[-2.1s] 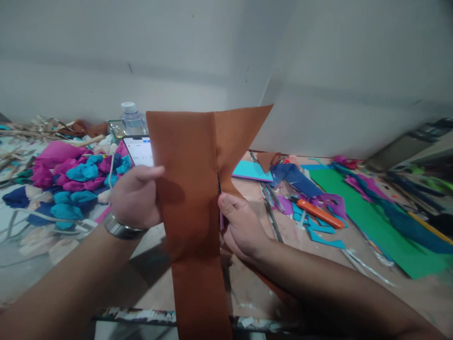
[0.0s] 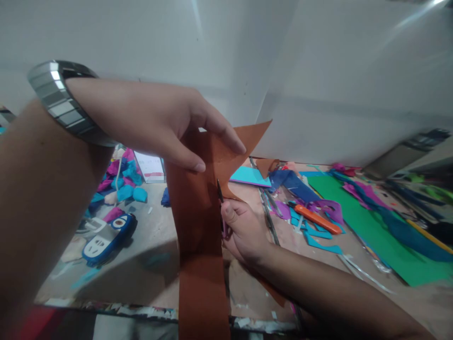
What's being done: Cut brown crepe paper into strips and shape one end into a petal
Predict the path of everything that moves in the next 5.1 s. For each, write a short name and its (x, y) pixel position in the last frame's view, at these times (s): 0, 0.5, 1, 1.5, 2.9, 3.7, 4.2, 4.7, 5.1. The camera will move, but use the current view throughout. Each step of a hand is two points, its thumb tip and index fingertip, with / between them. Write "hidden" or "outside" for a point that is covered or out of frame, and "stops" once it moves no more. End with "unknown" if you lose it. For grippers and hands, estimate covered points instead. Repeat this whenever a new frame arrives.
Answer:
brown crepe paper strip: (228, 181) (229, 182) (232, 180) (233, 181) (242, 179) (247, 179) (248, 179) (244, 179) (249, 184)
small pink thread snips: (222, 208) (223, 207) (224, 204) (225, 204) (229, 201) (231, 199) stops
left hand: (182, 58)/(199, 99) (192, 85)/(207, 113) (206, 123)/(223, 133) (212, 172)/(239, 150) (223, 169)/(245, 157) (221, 183)/(252, 168) (221, 181)/(256, 169) (218, 182)/(246, 167) (217, 190)/(259, 183)
right hand: (224, 203)/(224, 224) (224, 201)/(220, 218) (225, 203)/(213, 202) (226, 204)/(210, 196) (228, 199)/(210, 192) (231, 198)/(217, 196) (234, 200)/(217, 198) (227, 199)/(212, 196) (230, 198)/(218, 207)

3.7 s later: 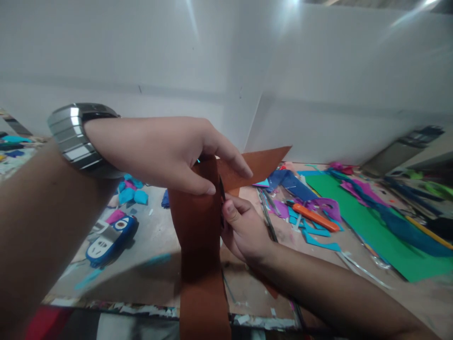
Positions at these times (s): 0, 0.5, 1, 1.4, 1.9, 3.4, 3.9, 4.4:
wide brown crepe paper strip: (201, 255) (201, 255) (200, 254) (198, 259) (198, 261) (154, 236) (156, 232) (158, 229)
brown crepe paper strip: (237, 183) (238, 183) (234, 183) (240, 188) (240, 189) (204, 97) (227, 171) (227, 169)
small pink thread snips: (223, 202) (222, 200) (219, 198) (221, 201) (221, 202) (236, 122) (207, 166) (212, 172)
left hand: (214, 187)/(244, 172) (215, 185)/(248, 172) (211, 186)/(239, 170) (211, 194)/(251, 186) (212, 198)/(249, 188) (82, 166)/(78, 164) (85, 189)/(89, 175) (95, 184)/(96, 167)
right hand: (225, 201)/(212, 198) (227, 202)/(213, 201) (221, 201)/(208, 198) (224, 201)/(213, 209) (224, 200)/(215, 208) (233, 126)/(232, 118) (200, 172)/(203, 168) (166, 218)/(169, 215)

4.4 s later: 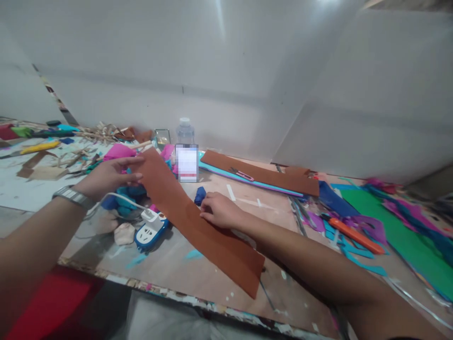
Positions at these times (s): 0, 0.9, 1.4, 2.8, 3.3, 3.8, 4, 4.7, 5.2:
wide brown crepe paper strip: (197, 225) (186, 221) (222, 218) (221, 168) (208, 218) (205, 216) (206, 217) (191, 211) (181, 210)
left hand: (150, 175)/(145, 159) (127, 177)/(127, 180) (129, 167)/(135, 162) unknown
right hand: (202, 214)/(204, 212) (229, 254)/(231, 255) (300, 255)/(296, 262) (375, 162)/(345, 181) (266, 229)/(269, 224) (267, 221)/(265, 212) (269, 223)/(268, 212) (262, 215)/(262, 216) (260, 215)/(261, 218)

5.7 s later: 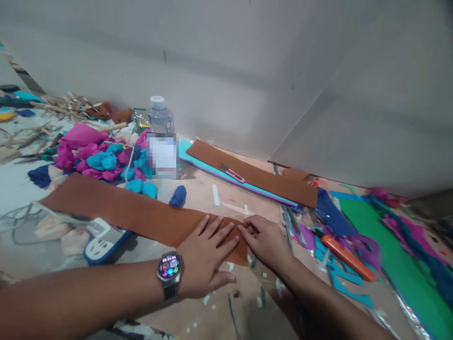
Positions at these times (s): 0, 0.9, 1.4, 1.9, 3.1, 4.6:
wide brown crepe paper strip: (147, 217) (149, 220) (155, 224) (158, 225) (151, 222) (150, 221)
left hand: (239, 281)/(240, 237) (239, 296)/(237, 251) (240, 298)/(241, 247) (240, 291)/(242, 248) (240, 291)/(243, 248) (238, 283)/(239, 243)
right hand: (242, 225)/(243, 228) (240, 230)/(243, 233) (240, 232)/(243, 232) (242, 233)/(240, 234) (251, 245)/(234, 235) (253, 243)/(234, 235)

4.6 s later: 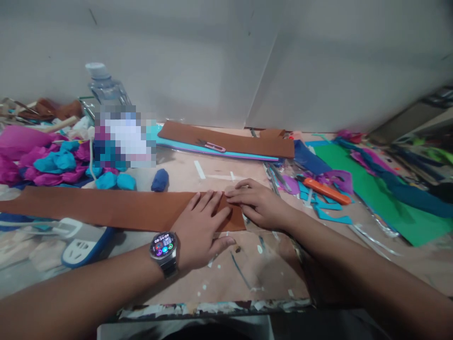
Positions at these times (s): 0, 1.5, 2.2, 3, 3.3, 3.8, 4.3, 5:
right hand: (243, 203)/(224, 201) (236, 207)/(222, 200) (238, 210)/(223, 203) (246, 205)/(229, 204) (243, 206)/(224, 203) (242, 209)/(222, 204) (248, 210)/(236, 208) (244, 206)/(239, 207)

